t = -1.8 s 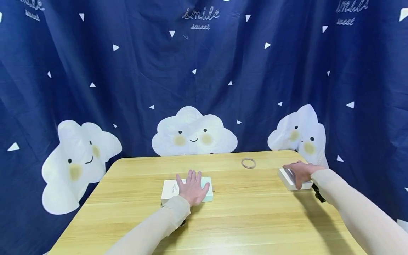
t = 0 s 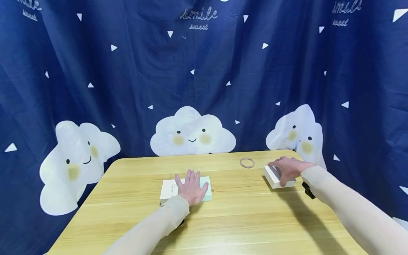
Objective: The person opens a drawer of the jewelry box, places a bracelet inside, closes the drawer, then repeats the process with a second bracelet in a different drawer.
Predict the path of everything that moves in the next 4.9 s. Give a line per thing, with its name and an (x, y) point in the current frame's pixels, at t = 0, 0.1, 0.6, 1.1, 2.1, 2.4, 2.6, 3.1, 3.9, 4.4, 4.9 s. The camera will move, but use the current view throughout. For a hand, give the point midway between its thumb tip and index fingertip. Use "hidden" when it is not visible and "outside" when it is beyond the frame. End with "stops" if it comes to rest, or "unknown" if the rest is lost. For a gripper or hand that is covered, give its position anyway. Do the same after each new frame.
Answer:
white jewelry box with sliding drawer: (279, 176) (278, 176) (269, 178) (262, 178) (248, 180) (245, 180) (244, 180) (242, 181) stops
right hand: (274, 176) (273, 176) (264, 178) (256, 179) (243, 180) (241, 181) (239, 182) (237, 182) stops

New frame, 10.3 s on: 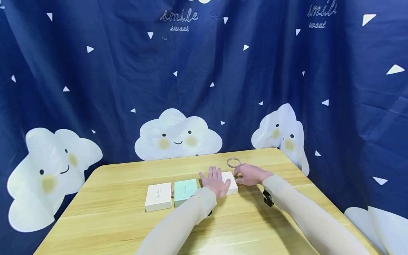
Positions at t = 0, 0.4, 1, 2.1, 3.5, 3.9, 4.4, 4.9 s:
right hand: (235, 181) (237, 182) (238, 182) (238, 181) (251, 179) (251, 179) (247, 171) (238, 165)

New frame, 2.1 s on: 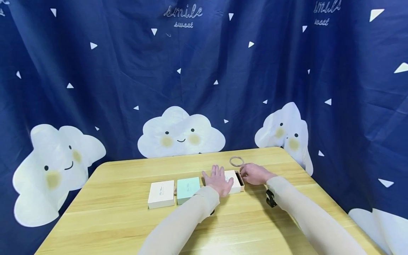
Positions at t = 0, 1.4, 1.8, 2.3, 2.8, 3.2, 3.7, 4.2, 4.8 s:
right hand: (241, 180) (254, 178) (254, 179) (250, 170) (241, 164) (238, 163) (233, 163) stops

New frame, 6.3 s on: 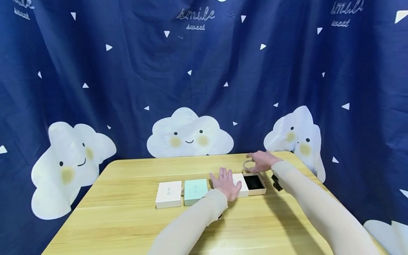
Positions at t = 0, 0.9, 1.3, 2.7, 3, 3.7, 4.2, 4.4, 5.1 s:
pale pink bangle bracelet: (250, 166) (252, 174) (253, 178) (251, 181) stops
right hand: (247, 165) (251, 174) (250, 178) (247, 182) (249, 184) (252, 182) (258, 183) stops

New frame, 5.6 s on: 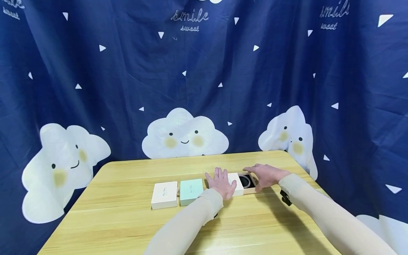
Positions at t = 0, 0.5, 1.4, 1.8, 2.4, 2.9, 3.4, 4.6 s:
right hand: (249, 182) (247, 182) (244, 181) (243, 181) (239, 182) (238, 182) (239, 180) (238, 179)

